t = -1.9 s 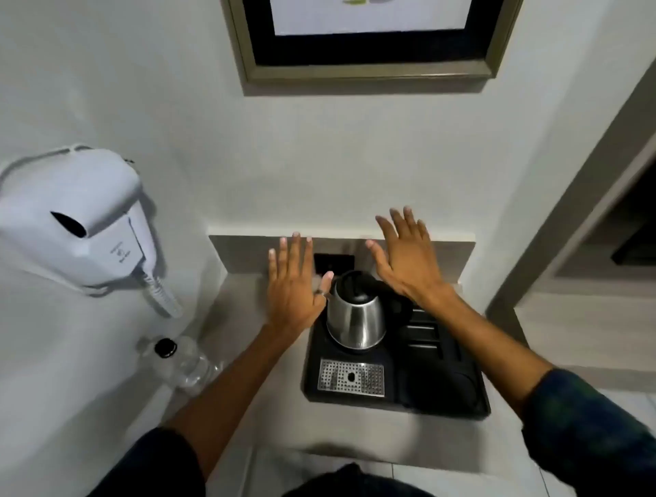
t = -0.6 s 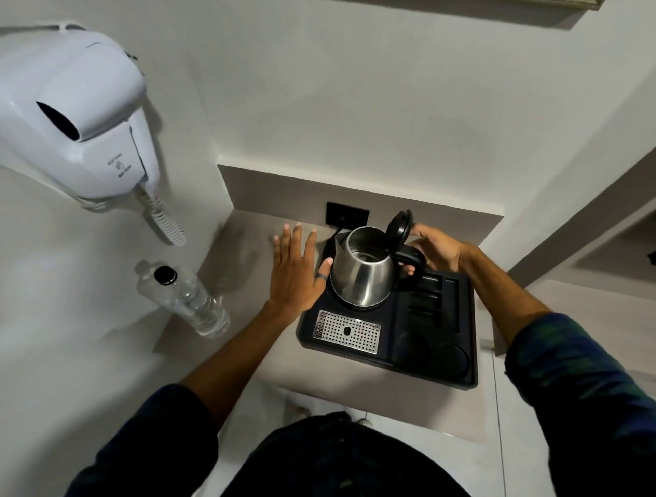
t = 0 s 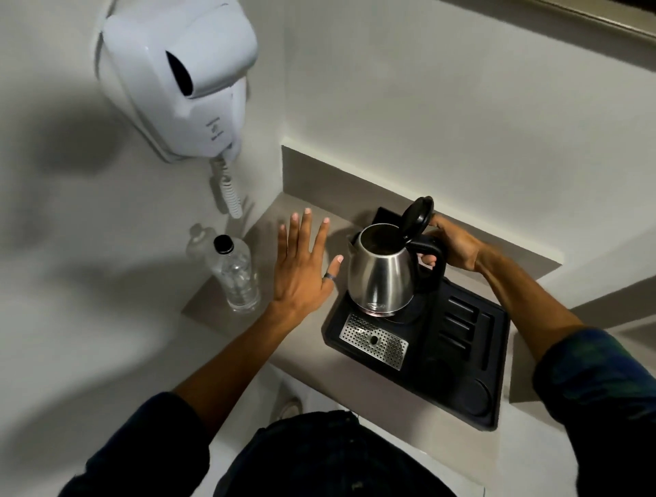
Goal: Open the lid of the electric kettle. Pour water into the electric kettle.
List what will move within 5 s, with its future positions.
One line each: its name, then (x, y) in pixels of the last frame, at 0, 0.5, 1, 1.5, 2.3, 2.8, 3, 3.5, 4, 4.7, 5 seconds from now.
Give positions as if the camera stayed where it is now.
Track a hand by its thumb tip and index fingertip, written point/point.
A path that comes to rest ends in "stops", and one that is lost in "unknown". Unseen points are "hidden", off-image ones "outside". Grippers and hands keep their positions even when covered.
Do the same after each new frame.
stainless steel electric kettle: (382, 271) (308, 260) (303, 264) stops
clear plastic water bottle: (235, 275) (235, 275) (235, 275) (235, 275) (235, 275) (232, 265) (249, 256) (255, 267) (256, 268) (253, 281) (257, 281)
black bottle cap: (223, 244) (223, 244) (223, 244) (216, 237) (287, 325) stops
left hand: (337, 257)/(321, 218) (290, 273)/(271, 235) (259, 254)/(238, 226) (221, 241)/(207, 225) (280, 314)/(256, 291) (260, 273)/(211, 247) (270, 272)/(237, 227) (262, 291)/(265, 239) (270, 290)/(267, 238) (271, 296)/(264, 245) (278, 302)/(269, 240)
right hand: (420, 217)/(415, 250) (341, 218)/(330, 238) (360, 230)/(364, 204) (331, 245)/(341, 216) (335, 254)/(346, 220) stops

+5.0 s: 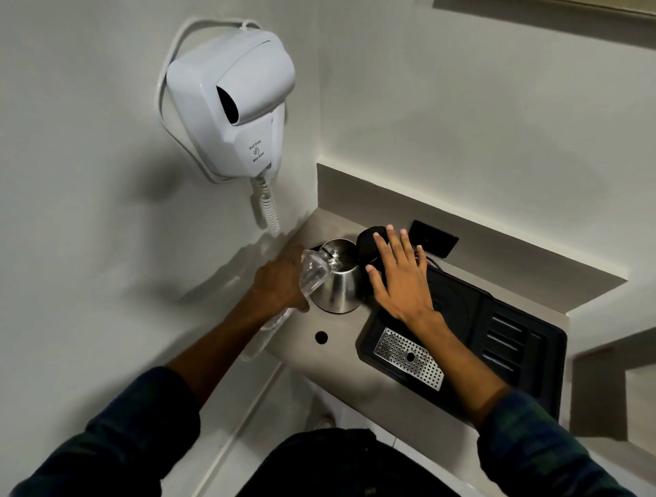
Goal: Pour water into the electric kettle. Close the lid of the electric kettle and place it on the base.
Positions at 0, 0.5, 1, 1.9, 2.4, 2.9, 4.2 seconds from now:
stainless steel electric kettle: (338, 277) (338, 277) (330, 278) (330, 278) (332, 278) (332, 278) (368, 269)
clear plastic water bottle: (292, 293) (278, 284) (269, 284) stops
black bottle cap: (322, 337) (322, 337) (322, 337) (307, 304) (296, 277) (259, 255) (261, 255)
left hand: (313, 314)/(303, 253) (298, 290)/(263, 252) (298, 309)/(241, 275) (325, 341)/(322, 328) (305, 278)/(289, 271) (270, 253)/(256, 249) (353, 263)/(335, 227)
right hand: (372, 266)/(380, 233) (345, 256)/(355, 218) (321, 262)/(331, 234) (334, 251)/(347, 236) (320, 281)/(337, 245) (334, 276)/(351, 246) (406, 234)/(406, 260)

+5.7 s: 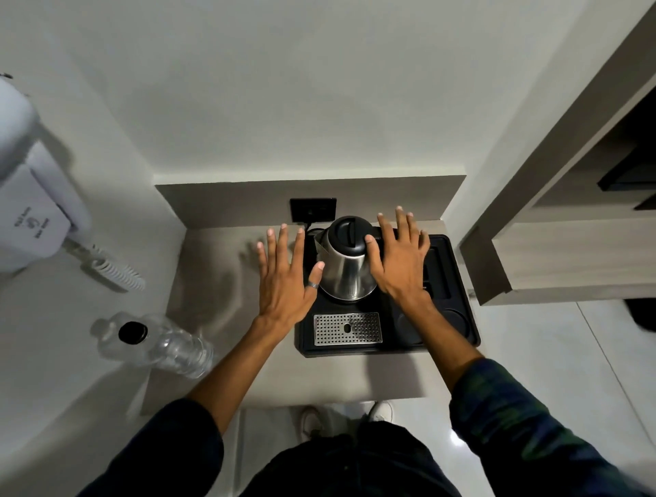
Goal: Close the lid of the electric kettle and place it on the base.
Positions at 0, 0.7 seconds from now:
left hand: (317, 262)/(297, 231) (306, 280)/(285, 251)
right hand: (371, 237)/(382, 217) (401, 236)/(397, 243)

